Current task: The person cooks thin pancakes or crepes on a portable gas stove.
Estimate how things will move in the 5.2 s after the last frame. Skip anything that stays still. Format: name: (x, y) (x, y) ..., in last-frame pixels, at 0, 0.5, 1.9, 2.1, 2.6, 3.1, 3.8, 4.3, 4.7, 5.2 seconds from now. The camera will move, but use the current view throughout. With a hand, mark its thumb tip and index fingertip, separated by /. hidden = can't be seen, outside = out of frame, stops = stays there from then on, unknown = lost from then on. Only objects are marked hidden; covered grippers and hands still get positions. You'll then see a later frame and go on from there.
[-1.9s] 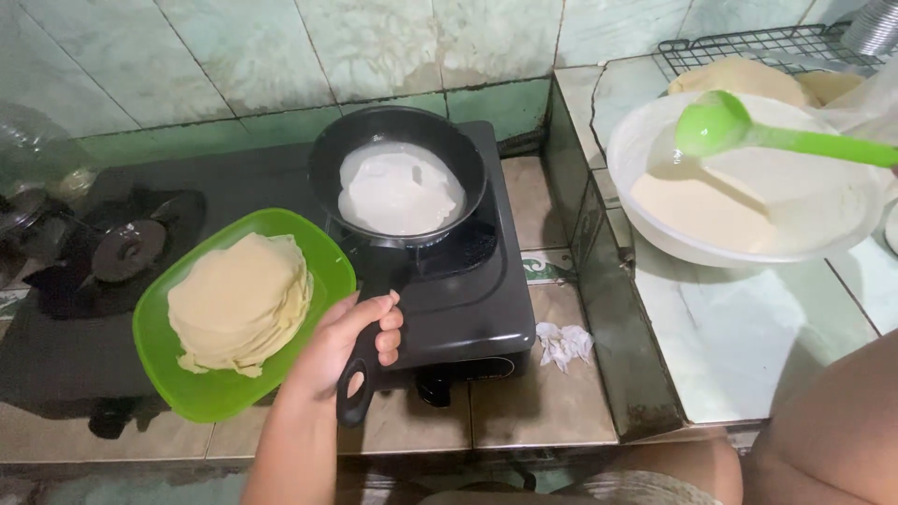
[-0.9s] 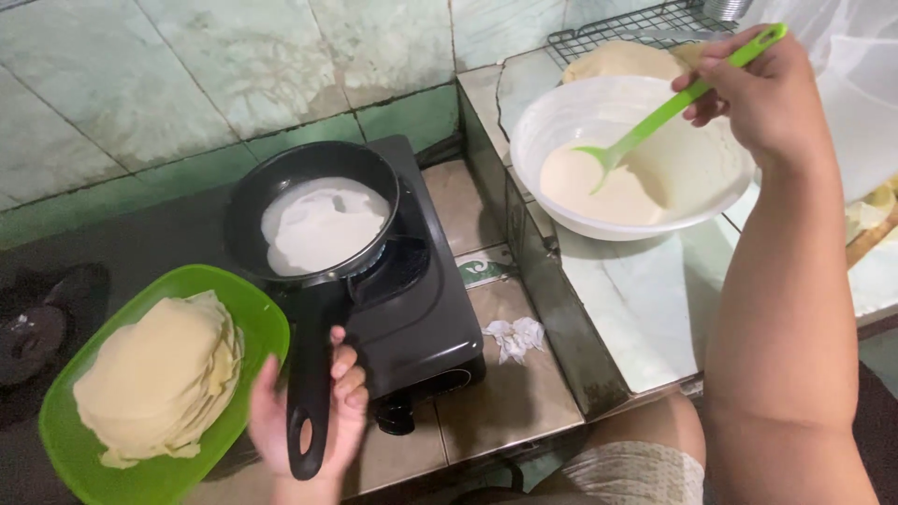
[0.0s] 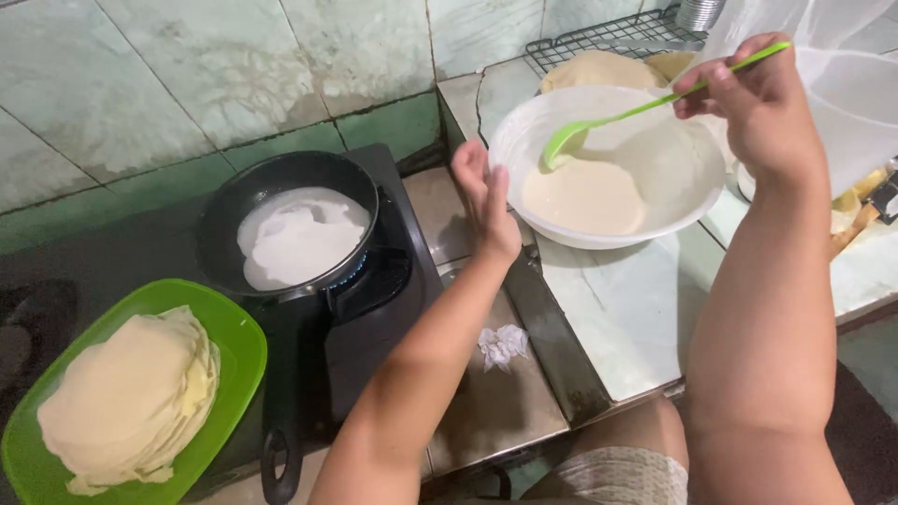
green plastic ladle: (645, 107) (682, 141) (685, 181) stops
white plastic mixing bowl: (606, 166) (617, 169) (619, 180) stops
translucent plastic measuring jug: (839, 123) (839, 123) (839, 123) (847, 139) outside (880, 186) (857, 175) (851, 165) (850, 167) (841, 176)
left hand: (501, 178)/(474, 142) (584, 251)/(516, 167) (580, 257)/(523, 175) (585, 251)/(522, 174) (554, 240)/(512, 162) (587, 263)/(525, 166) stops
right hand: (719, 75)/(743, 63) (754, 67)/(773, 60) outside outside outside outside outside outside/(884, 91) outside/(878, 86) outside

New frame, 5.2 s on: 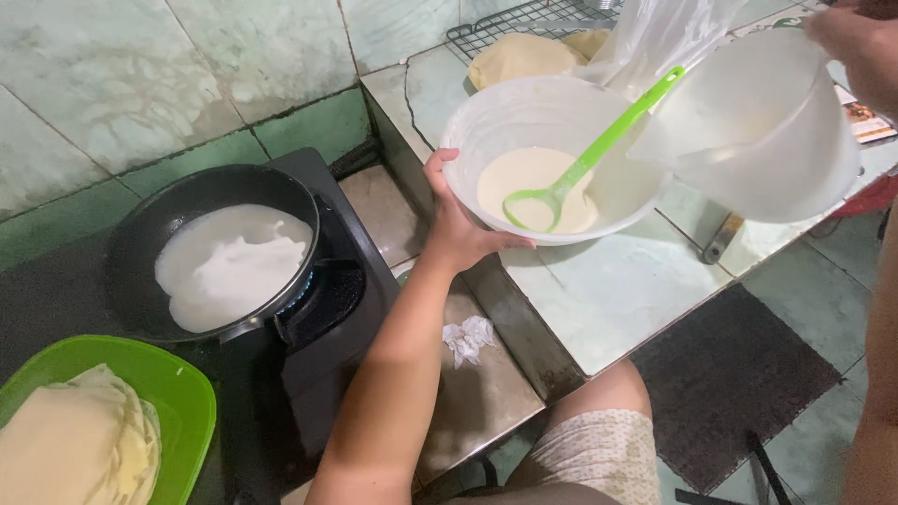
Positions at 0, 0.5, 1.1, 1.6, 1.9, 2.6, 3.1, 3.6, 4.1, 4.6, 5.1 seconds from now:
green plastic ladle: (593, 153) (593, 153) (593, 153) (605, 167) (621, 128) (580, 97) (590, 80) (618, 90) (613, 112) (597, 115) (582, 98)
translucent plastic measuring jug: (754, 126) (775, 95) (735, 111) (748, 89) stops
left hand: (533, 242)/(458, 150) (528, 246)/(458, 164) (506, 254)/(450, 148) (478, 241)/(451, 166) (503, 252)/(445, 159) (520, 249)/(445, 168) (520, 246)/(446, 167) stops
right hand: (814, 48)/(816, 56) (893, 43)/(882, 48) (849, 77)/(863, 82) (628, 118)/(652, 135) (631, 80)/(650, 54) (594, 68)/(610, 51) (612, 56)/(636, 35) (645, 50)/(667, 29) (645, 64)/(662, 45) (616, 71)/(632, 53) (598, 67)/(618, 48)

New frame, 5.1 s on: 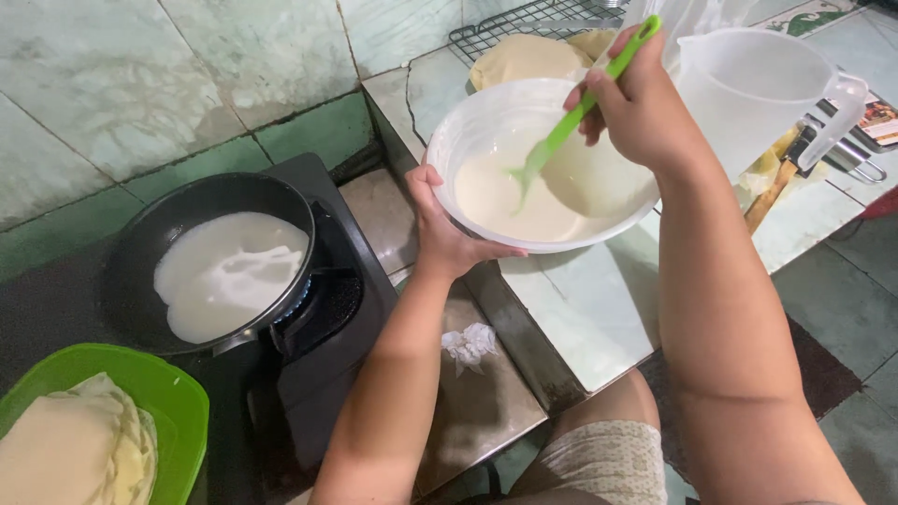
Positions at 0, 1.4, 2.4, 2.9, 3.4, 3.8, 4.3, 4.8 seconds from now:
green plastic ladle: (577, 114) (581, 125) (606, 105) (561, 107) (611, 121) (574, 118) (627, 59) (593, 111)
white plastic mixing bowl: (543, 166) (545, 164) (545, 165) (536, 158) (530, 151) stops
left hand: (522, 247)/(442, 177) (522, 244)/(443, 177) (521, 245)/(445, 179) (522, 240)/(438, 179) (531, 236)/(441, 180) (529, 236)/(440, 181) (519, 229)/(436, 179) (520, 229)/(437, 174)
right hand: (599, 70)/(618, 51) (595, 79)/(616, 57) (625, 53)/(648, 31) (598, 83)/(618, 69) (634, 67)/(649, 68) (636, 54)/(647, 51) (713, 46)/(727, 38) (618, 59)/(632, 42)

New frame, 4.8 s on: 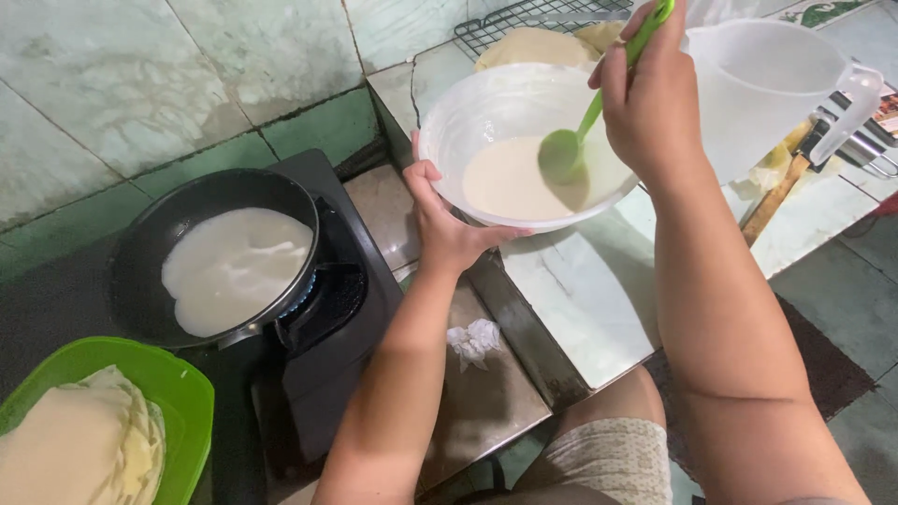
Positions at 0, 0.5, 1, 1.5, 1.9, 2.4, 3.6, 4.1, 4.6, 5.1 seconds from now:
green plastic ladle: (598, 104) (588, 122) (593, 97) (579, 111) (526, 211) (591, 326) (572, 287) (544, 235) (596, 193) (655, 253)
white plastic mixing bowl: (533, 147) (534, 148) (554, 153) (532, 181) (478, 271) (465, 339) (507, 290) (512, 285) (518, 288) (518, 298)
left hand: (523, 226)/(439, 170) (523, 227)/(441, 171) (540, 238)/(458, 170) (516, 260)/(444, 208) (474, 385)/(383, 329) (492, 463)/(370, 413) (518, 403)/(411, 343) (514, 400)/(413, 332) (515, 402)/(411, 325) (540, 423)/(421, 368)
right hand: (625, 51)/(639, 32) (610, 64)/(626, 50) (615, 52)/(635, 34) (608, 77)/(621, 66) (569, 201)/(588, 188) (629, 279)/(652, 269) (571, 286)/(595, 268) (569, 194)/(577, 178) (641, 167)/(671, 156) (706, 208)/(726, 201)

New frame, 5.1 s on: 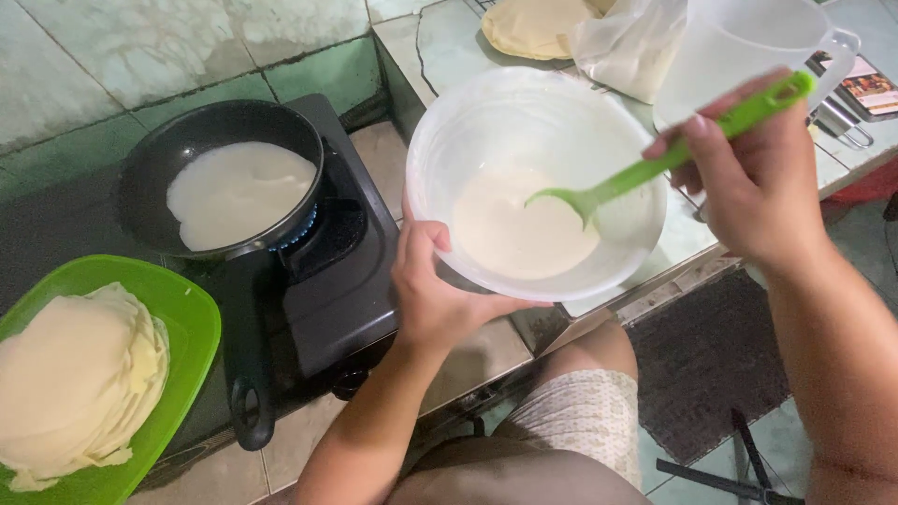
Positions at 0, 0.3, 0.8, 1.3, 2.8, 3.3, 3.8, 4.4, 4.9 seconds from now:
green plastic ladle: (652, 166) (630, 197) (680, 111) (618, 164) (542, 171) (616, 167) (557, 161) (599, 150) (587, 199)
white plastic mixing bowl: (536, 185) (540, 188) (539, 195) (538, 196) (549, 195) (548, 189) (553, 194) stops
left hand: (545, 296)/(451, 240) (558, 299)/(461, 241) (535, 299)/(447, 240) (538, 300)/(452, 233) (532, 299)/(450, 236) (514, 318)/(432, 197) (556, 311)/(469, 246) (576, 327)/(481, 261) (526, 301)/(445, 206)
right hand: (700, 122)/(716, 117) (687, 159)/(689, 155) (836, 86)/(813, 74) (642, 176)/(662, 159) (543, 181)/(559, 159) (631, 164)/(660, 145) (571, 153)/(590, 134) (607, 141)/(640, 121) (613, 189)/(631, 169)

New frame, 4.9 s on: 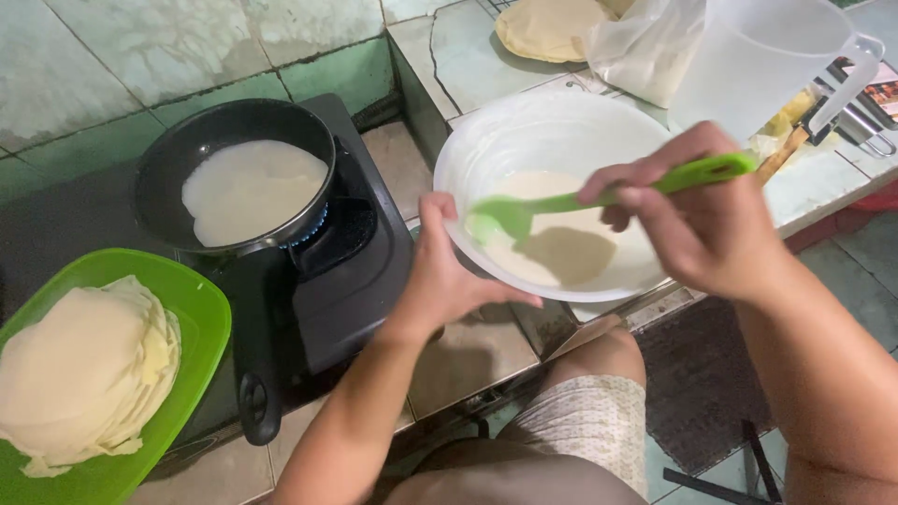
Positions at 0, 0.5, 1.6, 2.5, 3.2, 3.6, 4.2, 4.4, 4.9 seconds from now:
green plastic ladle: (596, 198) (588, 149) (569, 173) (580, 194) (574, 165) (624, 165) (590, 195) (633, 154) (559, 155)
left hand: (534, 299)/(454, 204) (577, 306)/(490, 252) (547, 287)/(476, 229) (532, 281)/(463, 201) (556, 289)/(470, 215) (536, 294)/(459, 201) (529, 280)/(453, 202) (544, 285)/(462, 207) (554, 286)/(464, 211)
right hand: (622, 188)/(640, 167) (592, 148)/(616, 128) (588, 169)/(609, 152) (605, 190)/(623, 183) (590, 160)/(611, 146) (637, 170)/(659, 151) (614, 188)/(629, 177) (642, 152)/(671, 137) (563, 165)/(579, 147)

